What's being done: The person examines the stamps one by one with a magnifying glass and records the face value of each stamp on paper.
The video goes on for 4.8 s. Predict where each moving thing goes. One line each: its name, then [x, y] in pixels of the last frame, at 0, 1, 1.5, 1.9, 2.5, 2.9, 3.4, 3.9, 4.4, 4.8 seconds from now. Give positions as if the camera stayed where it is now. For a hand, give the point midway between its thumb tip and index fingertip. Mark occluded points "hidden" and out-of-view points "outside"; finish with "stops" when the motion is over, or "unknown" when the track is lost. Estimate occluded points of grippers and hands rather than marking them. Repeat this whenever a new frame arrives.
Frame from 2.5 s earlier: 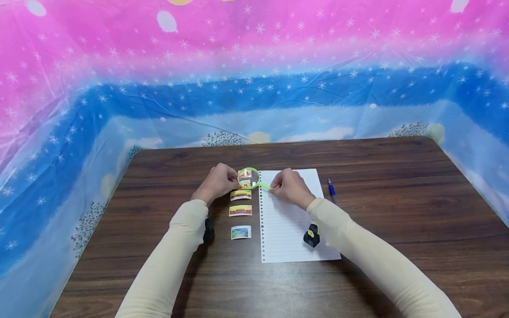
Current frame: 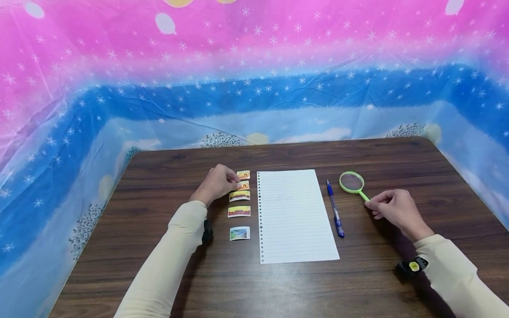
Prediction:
blue ballpoint pen: [335, 209] [335, 209] [335, 209] [335, 209] [337, 209] [338, 208] [337, 195] [336, 187] [338, 187] [343, 185]
left hand: [237, 183] [235, 180] [250, 189] [267, 204] [285, 227] [285, 229] unknown
right hand: [357, 201] [360, 201] [345, 199] [332, 203] [327, 205] [328, 205] [332, 197] [333, 189] [333, 184] [332, 181]

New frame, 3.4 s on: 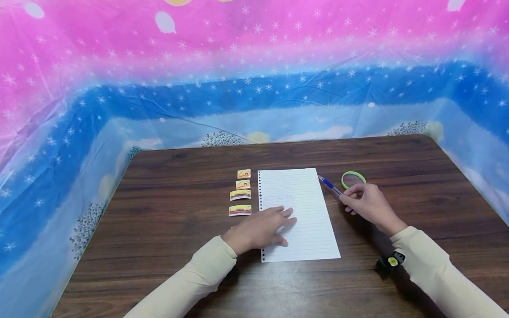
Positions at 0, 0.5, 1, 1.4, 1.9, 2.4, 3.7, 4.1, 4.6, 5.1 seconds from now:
blue ballpoint pen: [338, 193] [339, 185] [341, 184] [345, 183] [342, 178] [338, 179] [332, 186] stops
right hand: [333, 196] [334, 188] [334, 183] [333, 180] [324, 179] [314, 181] [305, 189] stops

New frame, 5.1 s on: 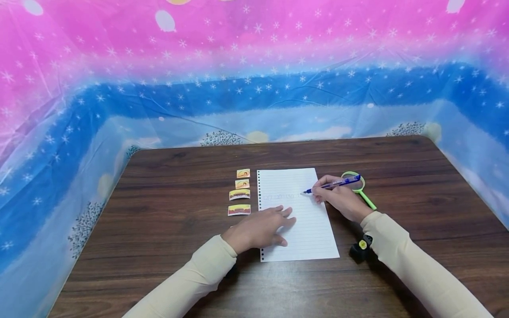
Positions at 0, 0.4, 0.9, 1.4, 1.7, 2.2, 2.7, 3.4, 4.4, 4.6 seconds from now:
blue ballpoint pen: [332, 185] [333, 185] [332, 185] [335, 183] [334, 184] [334, 182] [335, 182] [342, 178] [351, 185] [351, 187]
right hand: [305, 188] [306, 188] [306, 190] [308, 188] [308, 188] [309, 188] [309, 186] [318, 178] [336, 181] [339, 184]

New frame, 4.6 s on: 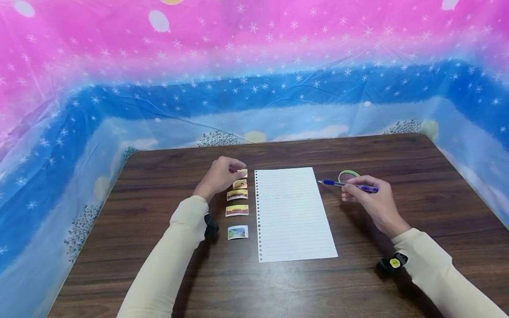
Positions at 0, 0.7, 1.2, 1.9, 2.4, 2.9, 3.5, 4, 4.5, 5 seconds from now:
green magnifying glass: [348, 175] [348, 175] [348, 175] [348, 175] [348, 175] [350, 182] [342, 173] [303, 166] [270, 166] [251, 169]
blue ballpoint pen: [348, 185] [345, 196] [345, 206] stops
right hand: [336, 184] [339, 197] [336, 207] [337, 207] [352, 198] [356, 200] [349, 191] [313, 182] [281, 179] [265, 179]

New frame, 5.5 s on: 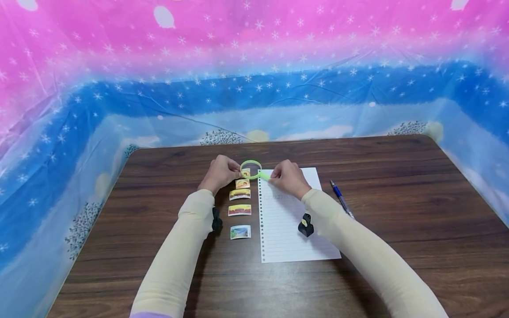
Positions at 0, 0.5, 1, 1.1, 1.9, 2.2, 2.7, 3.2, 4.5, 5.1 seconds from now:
green magnifying glass: [252, 170] [253, 172] [274, 173] [282, 174] [352, 186] stops
blue ballpoint pen: [346, 208] [346, 208] [346, 208] [346, 208] [346, 208] [346, 208] [346, 208] [346, 208] [346, 211] [348, 197]
left hand: [238, 172] [238, 171] [238, 172] [238, 172] [238, 172] [238, 172] [236, 169] [256, 184] [282, 231] [282, 231]
right hand: [265, 180] [266, 180] [288, 188] [296, 191] [357, 204] [360, 207] [359, 205] [351, 201] [335, 209] [340, 199]

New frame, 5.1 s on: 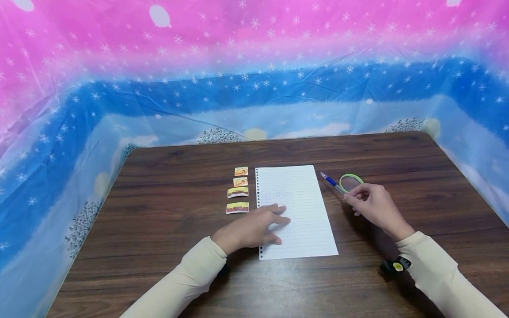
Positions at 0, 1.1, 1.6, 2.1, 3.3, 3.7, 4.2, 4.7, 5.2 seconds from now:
blue ballpoint pen: [344, 193] [345, 185] [353, 180] [351, 179] [343, 184] stops
right hand: [338, 196] [339, 185] [339, 178] [334, 177] [313, 187] stops

